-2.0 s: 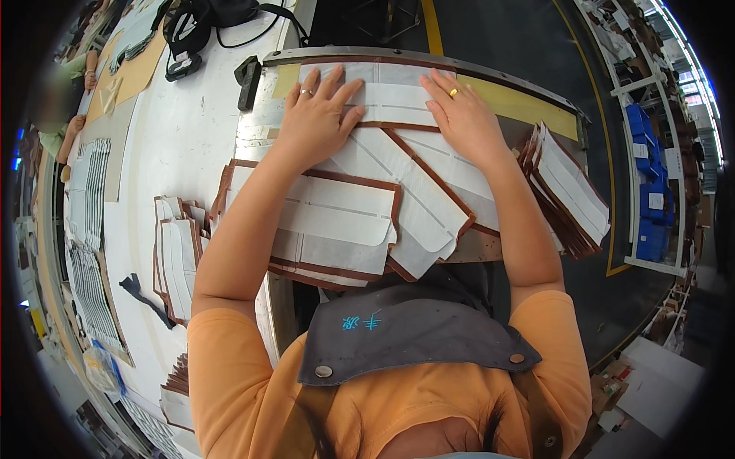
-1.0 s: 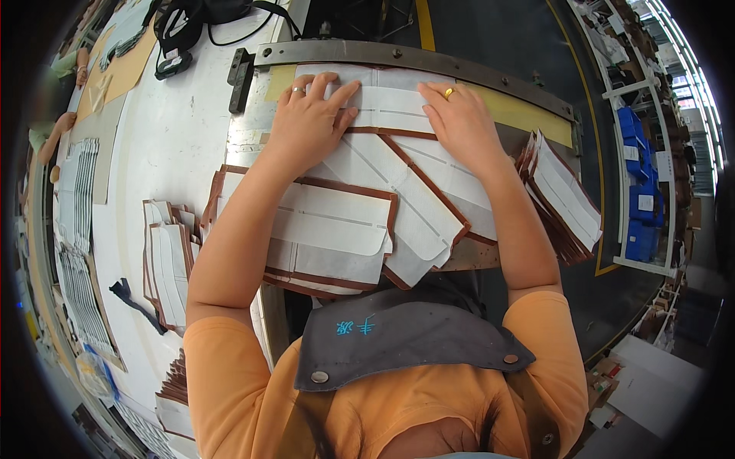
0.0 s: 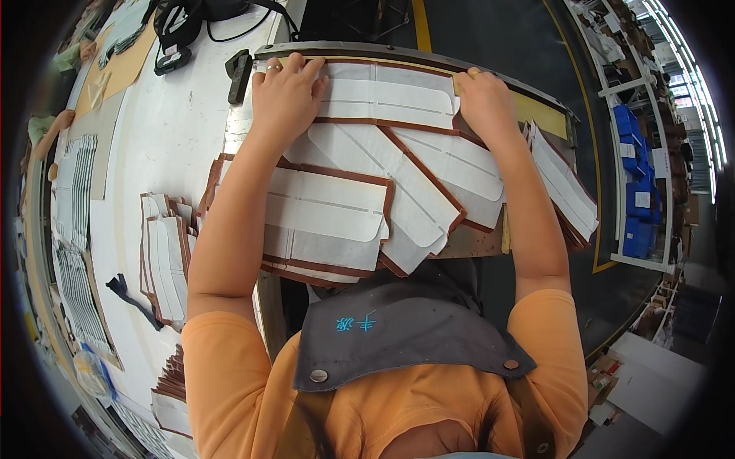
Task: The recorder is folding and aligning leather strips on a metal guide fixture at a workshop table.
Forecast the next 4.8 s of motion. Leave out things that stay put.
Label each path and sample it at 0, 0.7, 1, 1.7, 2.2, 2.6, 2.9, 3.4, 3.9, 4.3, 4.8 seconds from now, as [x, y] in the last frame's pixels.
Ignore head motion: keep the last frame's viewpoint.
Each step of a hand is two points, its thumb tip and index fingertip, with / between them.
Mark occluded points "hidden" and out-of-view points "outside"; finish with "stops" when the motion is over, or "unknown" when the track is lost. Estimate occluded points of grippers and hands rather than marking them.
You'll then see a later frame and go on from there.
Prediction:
brown leather strip with white backing: [374, 94] [377, 93] [382, 89] [558, 179] stops
brown leather strip with white backing: [450, 166] [450, 166] [450, 166] [437, 150] [395, 119] [367, 91] [378, 93] [376, 94] [376, 101] [378, 98] [357, 101]
left hand: [321, 79]/[317, 60] [321, 80]/[326, 65] [298, 51]/[295, 37] [354, 121]/[361, 106] [327, 116]/[328, 111] [334, 97]/[331, 74] [336, 95]/[330, 70] [331, 94]/[326, 67] [329, 99]/[329, 72] [324, 92]/[325, 70] [308, 78]/[299, 54]
right hand: [462, 87]/[463, 83] [377, 136]/[376, 123] [376, 116]/[377, 114] [557, 196]/[559, 182] [411, 126]/[406, 107] [387, 86]/[383, 67] [429, 111]/[428, 85] [427, 102]/[429, 78] [427, 108]/[430, 86] [429, 107]/[430, 85] [335, 72]/[327, 53]

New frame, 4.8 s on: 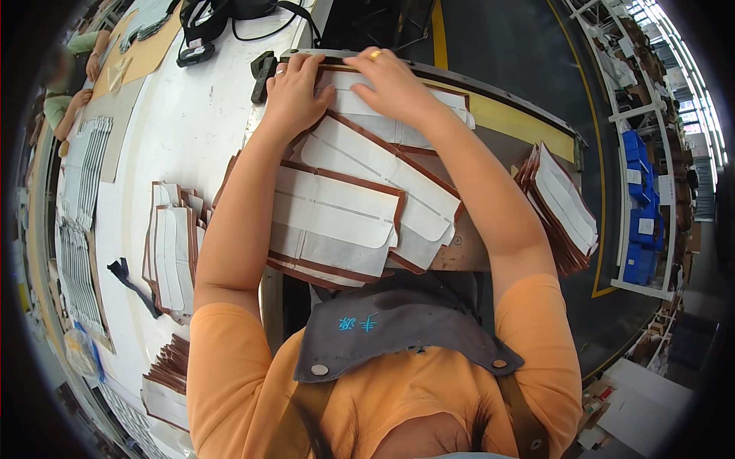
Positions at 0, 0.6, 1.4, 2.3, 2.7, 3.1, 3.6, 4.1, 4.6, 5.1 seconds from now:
brown leather strip with white backing: [373, 112] [394, 114] [407, 116] [442, 18] [374, 106] [382, 105] [386, 103] [388, 109] [385, 109] [368, 112]
left hand: [328, 86]/[321, 61] [325, 87]/[331, 75] [353, 76]/[351, 58] [320, 45]/[301, 13] [344, 111]/[354, 91] [358, 112]/[361, 88] [358, 104]/[364, 82] [359, 107]/[368, 85] [359, 112]/[370, 86] [341, 94]/[333, 71]
right hand: [355, 82]/[348, 63] [445, 103]/[450, 99] [402, 83]/[410, 87] [517, 16]/[507, 15] [431, 127]/[429, 151] [430, 115]/[429, 90] [423, 122]/[424, 96] [427, 124]/[426, 96] [386, 87]/[382, 71] [375, 86]/[359, 73]

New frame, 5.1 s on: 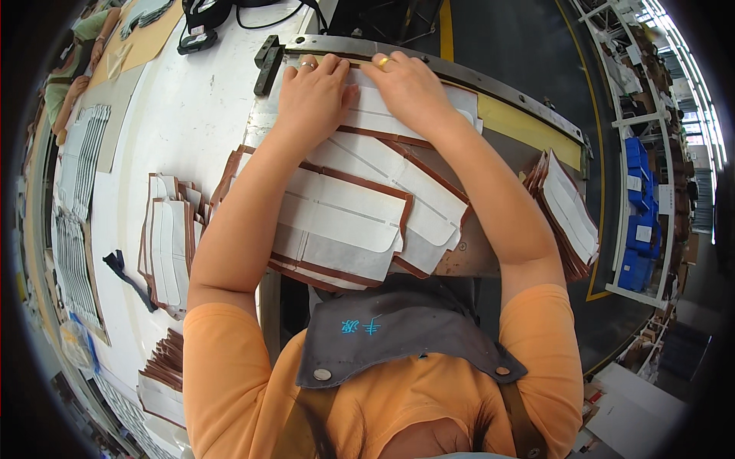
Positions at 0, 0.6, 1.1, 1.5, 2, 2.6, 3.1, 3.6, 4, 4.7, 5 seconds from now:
brown leather strip with white backing: [377, 108] [398, 106] [427, 89] [432, 86] [440, 87] [544, 193] [534, 188] [551, 190] [566, 207] [575, 215] [575, 215]
brown leather strip with white backing: [396, 184] [396, 184] [396, 184] [396, 184] [396, 184] [416, 188] [412, 188] [406, 183] [400, 140] [402, 104] [404, 104]
left hand: [350, 88]/[342, 63] [327, 70]/[325, 56] [335, 67]/[333, 39] [340, 66]/[336, 34] [339, 70]/[340, 39] [365, 154]/[373, 147] [351, 155]/[368, 146] [351, 147]/[369, 136] [348, 118]/[369, 96] [353, 96]/[354, 68] [358, 96]/[360, 67]
right hand: [386, 81]/[369, 67] [475, 114]/[484, 119] [512, 105]/[517, 113] [519, 102]/[521, 110] [520, 102]/[522, 111] [598, 232]/[599, 232] [574, 220]/[576, 213] [601, 232]/[610, 228] [605, 234]/[609, 229] [447, 117]/[453, 93] [451, 114]/[459, 92]

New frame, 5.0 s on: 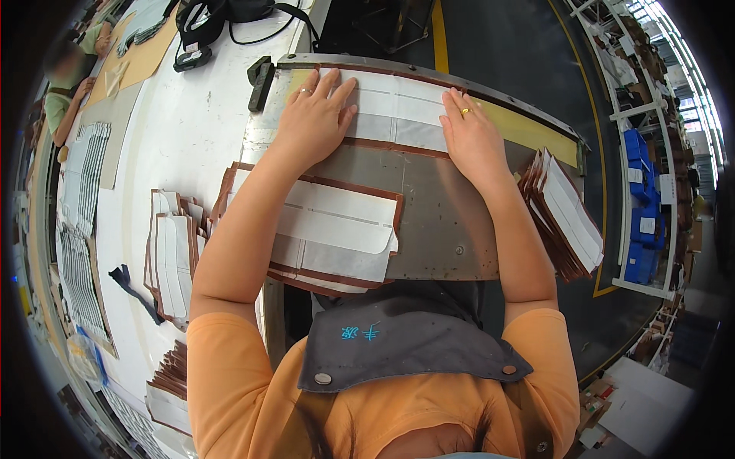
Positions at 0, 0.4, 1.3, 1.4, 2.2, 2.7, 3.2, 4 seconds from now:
brown leather strip with white backing: [394, 112] [393, 113] [392, 121] [391, 119] [390, 134] [381, 113] [381, 108] [385, 113]
left hand: [349, 107]/[350, 78] [343, 108]/[347, 80] [336, 102]/[335, 79] [330, 96]/[322, 68] [336, 96]/[335, 73] [356, 117]/[359, 96] [358, 113]/[364, 88] [362, 115]/[367, 89]
right hand: [443, 119]/[449, 97] [440, 121]/[441, 102] [438, 126]/[438, 104] [424, 115]/[424, 92] [400, 106]/[407, 96] [381, 167]/[392, 184] [418, 129]/[420, 102] [425, 121]/[423, 98]

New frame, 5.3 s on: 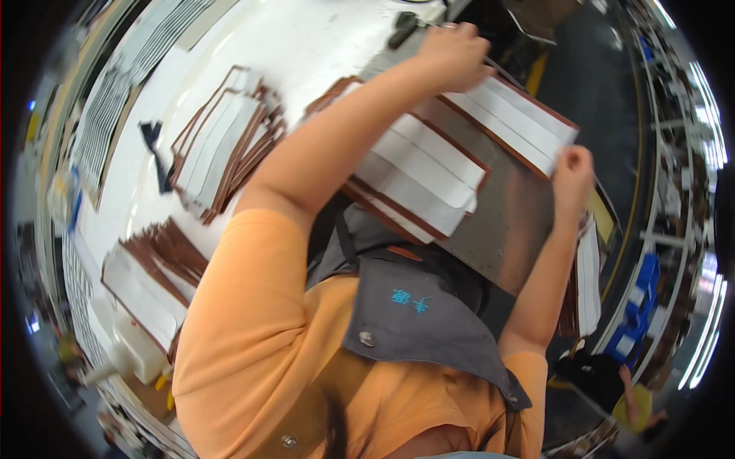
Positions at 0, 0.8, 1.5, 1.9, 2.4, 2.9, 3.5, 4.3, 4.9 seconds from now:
brown leather strip with white backing: [402, 161] [402, 161] [478, 112] [492, 107] [503, 106] [505, 105] [495, 109] [492, 113] [503, 101]
left hand: [483, 69]/[470, 50] [522, 21]/[516, 21] [375, 238]/[395, 220] [436, 112]/[441, 86] [448, 90]/[452, 63] [441, 91]/[450, 68] [435, 73]/[440, 48] [433, 75]/[438, 63] [449, 91]/[461, 80]
right hand: [563, 149]/[566, 155] [506, 181]/[520, 167] [524, 113]/[523, 111] [533, 123]/[540, 119] [520, 138]/[530, 122] [518, 149]/[523, 126] [512, 146]/[518, 126] [499, 108]/[507, 105] [477, 120]/[465, 143]

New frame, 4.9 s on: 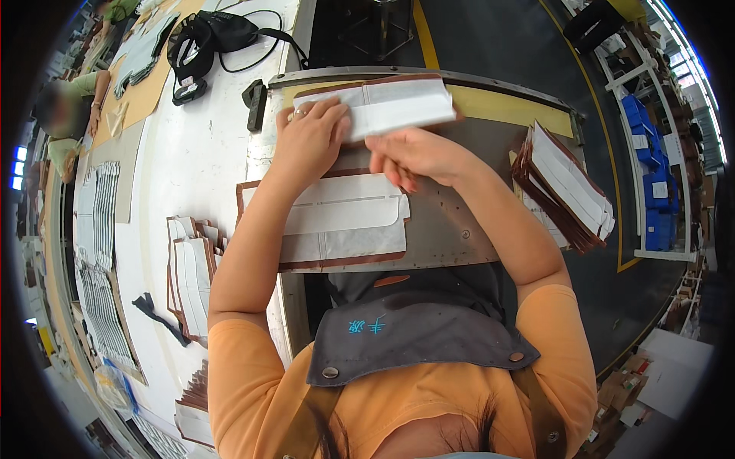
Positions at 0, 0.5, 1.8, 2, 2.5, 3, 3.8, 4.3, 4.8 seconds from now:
brown leather strip with white backing: [373, 108] [370, 113] [366, 126] [368, 124] [375, 122] [367, 118] [374, 115] [377, 106] [377, 108]
left hand: [337, 121]/[342, 101] [341, 115]/[345, 92] [332, 111]/[321, 83] [330, 113]/[320, 92] [318, 107]/[315, 91] [318, 114]/[316, 100] [309, 114]/[298, 119] [325, 238]/[319, 197] [311, 161]/[300, 135]
right hand: [372, 134]/[379, 158] [418, 125]/[418, 100] [343, 102]/[335, 93] [360, 100]/[352, 93] [458, 107]/[454, 99] [395, 135]/[381, 125] [364, 151]/[358, 146] [360, 140]/[359, 136] [362, 140]/[361, 135]

